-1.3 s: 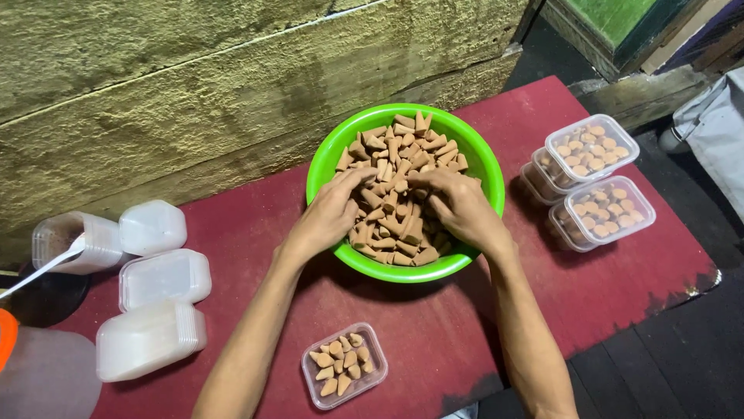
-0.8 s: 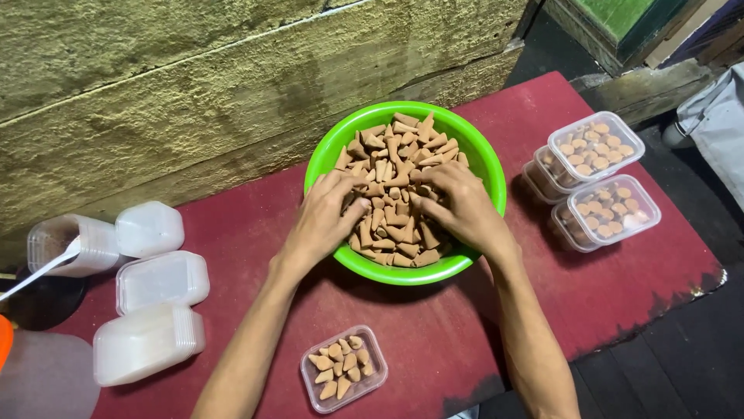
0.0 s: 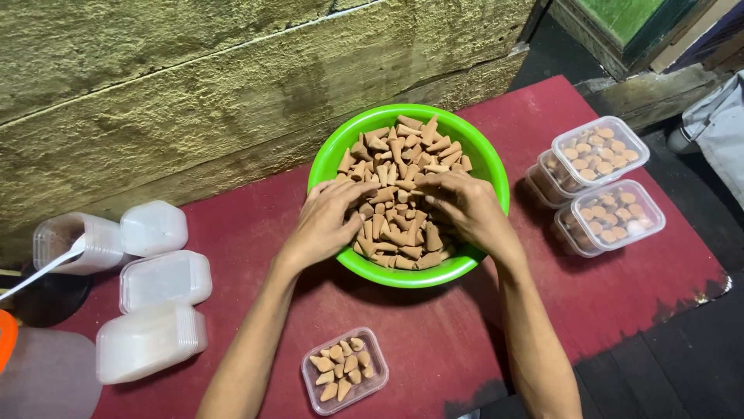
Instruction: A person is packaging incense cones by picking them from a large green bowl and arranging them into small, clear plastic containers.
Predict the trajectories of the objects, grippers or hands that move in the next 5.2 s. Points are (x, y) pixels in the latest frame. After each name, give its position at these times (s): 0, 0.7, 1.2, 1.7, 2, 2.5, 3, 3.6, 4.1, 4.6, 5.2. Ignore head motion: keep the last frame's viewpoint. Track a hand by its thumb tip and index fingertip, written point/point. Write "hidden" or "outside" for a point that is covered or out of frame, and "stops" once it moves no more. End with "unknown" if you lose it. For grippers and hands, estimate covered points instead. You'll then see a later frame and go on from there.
brown incense cone: hidden hidden hidden hidden hidden hidden (352, 189) (357, 247) (341, 352) (349, 354) (349, 353)
brown incense cone: hidden hidden hidden hidden hidden hidden hidden (455, 175) (371, 355) (363, 347) (362, 346)
left hand: (359, 219)/(376, 188) (330, 210)/(357, 173) (337, 207)/(354, 177) (358, 205)/(362, 191) (350, 196)/(357, 174) (347, 193)/(353, 179) (354, 193)/(356, 184) (349, 257)/(349, 238) (333, 370)/(340, 351) (350, 370)/(343, 359) (342, 386)/(346, 358)
right hand: (426, 198)/(419, 191) (422, 208)/(400, 192) (422, 207)/(416, 195) (427, 204)/(420, 192) (410, 229)/(407, 212) (426, 189)/(427, 192) (411, 207)/(409, 192) (451, 184)/(460, 160) (371, 366)/(365, 348) (375, 365)/(377, 358) (367, 369)/(361, 346)

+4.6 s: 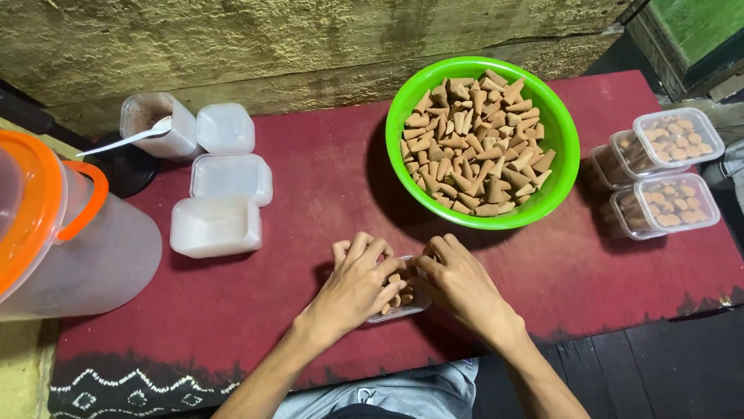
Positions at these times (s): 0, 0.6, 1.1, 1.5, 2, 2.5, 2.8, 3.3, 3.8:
left hand: (399, 286)/(394, 276) (395, 294)/(402, 271) (390, 290)/(398, 272) (371, 286)/(385, 270) (369, 289)/(385, 274) (367, 294)/(382, 278) stops
right hand: (422, 288)/(427, 280) (415, 289)/(415, 267) (411, 279)/(414, 276) (410, 287)/(413, 275) (414, 295)/(409, 280) (416, 282)/(419, 275) (434, 284)/(418, 275) (411, 283)/(414, 281) (417, 288)/(417, 274)

